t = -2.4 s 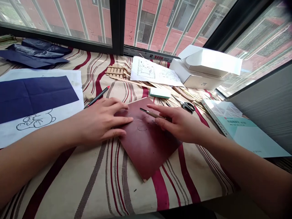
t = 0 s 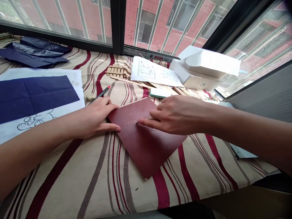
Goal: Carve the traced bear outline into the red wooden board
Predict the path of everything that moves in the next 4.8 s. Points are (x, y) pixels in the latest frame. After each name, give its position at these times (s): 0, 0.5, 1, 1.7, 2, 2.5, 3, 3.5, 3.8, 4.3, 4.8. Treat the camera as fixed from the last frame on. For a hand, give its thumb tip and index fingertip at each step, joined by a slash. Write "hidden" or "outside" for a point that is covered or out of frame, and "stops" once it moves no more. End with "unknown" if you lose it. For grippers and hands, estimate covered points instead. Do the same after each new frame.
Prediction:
wooden-handled carving knife: (139, 123) (141, 123) (139, 122) (138, 122) (138, 122) (151, 102) (144, 123) (141, 123) (141, 124) (140, 124) (144, 123)
left hand: (123, 128)/(118, 114) (123, 128)/(118, 114) (124, 128)/(118, 115) (124, 128)/(118, 115) (123, 128)/(118, 115) (129, 135)/(136, 121) (121, 135)/(117, 113) stops
right hand: (156, 117)/(141, 120) (158, 128)/(140, 122) (156, 125)/(147, 127) (155, 126)/(150, 130) (154, 119)/(145, 121) (158, 108)/(147, 98) (154, 124)/(140, 122) (154, 127)/(144, 122) (157, 127)/(141, 120) (158, 133)/(140, 119) (163, 126)/(144, 120)

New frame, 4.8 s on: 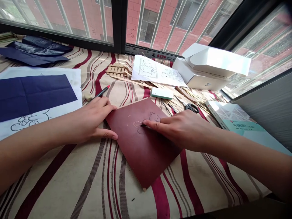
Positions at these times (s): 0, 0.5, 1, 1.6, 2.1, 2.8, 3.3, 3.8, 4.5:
red wooden board with traced outline: (146, 137) (146, 137) (146, 137) (146, 137) (147, 130) (135, 125) (134, 127) (137, 133) (138, 134)
wooden-handled carving knife: (144, 125) (140, 124) (140, 125) (162, 100) (161, 102) (156, 98) (155, 107) (164, 108) (172, 98)
left hand: (119, 137)/(116, 115) (119, 137)/(117, 116) (118, 136)/(115, 115) (126, 139)/(134, 117) (156, 202)/(159, 163) (93, 126)/(124, 126) (94, 113)/(111, 104) (106, 112)/(119, 105) (109, 109)/(113, 104)
right hand: (164, 128)/(144, 122) (160, 120)/(140, 121) (158, 124)/(138, 120) (163, 105)/(155, 94) (163, 107)/(156, 96) (158, 102)/(150, 94) (158, 110)/(149, 102) (160, 106)/(145, 98) (176, 101)/(168, 87)

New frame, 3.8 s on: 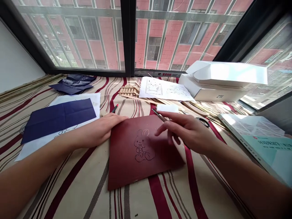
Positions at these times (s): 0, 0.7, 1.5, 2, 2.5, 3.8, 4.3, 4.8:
wooden-handled carving knife: (166, 123) (178, 112) hidden hidden hidden hidden hidden hidden
black-handled needle tool: hidden (184, 138) (182, 138) (187, 123) (191, 121) (181, 132) (174, 138) (178, 125)
white and green sanding block: (167, 109) (167, 109) (167, 109) (167, 109) (167, 109) (164, 126) (153, 126) (165, 119)
left hand: (117, 127)/(128, 120) (120, 125)/(123, 119) (121, 127)/(125, 122) (122, 127)/(126, 122) (125, 130)/(128, 125) (133, 139)/(131, 121) (133, 140)/(131, 121) (132, 143)/(131, 120)
right hand: (161, 122)/(150, 114) (182, 115)/(173, 102) (181, 129)/(180, 133) (172, 115)/(172, 125) (171, 113)/(168, 124) (162, 132)/(154, 132) (165, 129)/(155, 130) (163, 127)/(157, 126)

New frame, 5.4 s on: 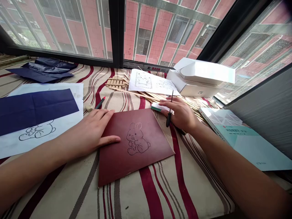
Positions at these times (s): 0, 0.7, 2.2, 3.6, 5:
red wooden board with traced outline: (134, 142) (134, 142) (125, 148) stops
black-handled needle tool: (170, 113) (164, 118) (160, 121) stops
left hand: (122, 137)/(115, 112) (120, 132)/(114, 114) (119, 127)/(113, 120) stops
right hand: (160, 109)/(156, 107) (155, 112)/(151, 115) (126, 140)/(137, 135) (130, 136)/(139, 140) (130, 136)/(139, 140)

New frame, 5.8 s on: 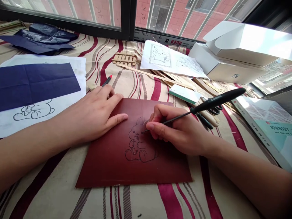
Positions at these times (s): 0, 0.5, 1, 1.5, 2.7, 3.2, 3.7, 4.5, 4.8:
black-handled needle tool: (193, 111) (191, 113) (191, 114) (192, 114) (193, 112) (192, 114) (192, 112) (191, 112) (215, 101)
right hand: (145, 125)/(156, 133) (145, 127)/(156, 132) (144, 126)/(155, 131) (144, 127)/(156, 132) (144, 128)/(156, 134) (144, 127)/(156, 134) (144, 125)/(156, 133) (144, 127)/(155, 133) (155, 106)/(171, 116)

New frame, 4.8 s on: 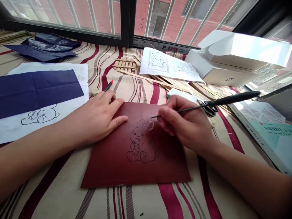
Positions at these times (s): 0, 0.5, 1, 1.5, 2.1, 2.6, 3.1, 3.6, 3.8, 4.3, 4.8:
black-handled needle tool: (206, 105) (188, 119) (186, 118) (187, 120) (187, 120) (187, 121) (188, 122) (188, 120) (187, 120) (187, 119) (188, 118)
right hand: (153, 110)/(169, 119) (143, 129)/(156, 134) (144, 129)/(155, 134) (142, 130)/(154, 135) (143, 128)/(154, 136) (144, 130)/(155, 137) (144, 130)/(154, 136) (142, 130)/(154, 136) (143, 130)/(154, 137) stops

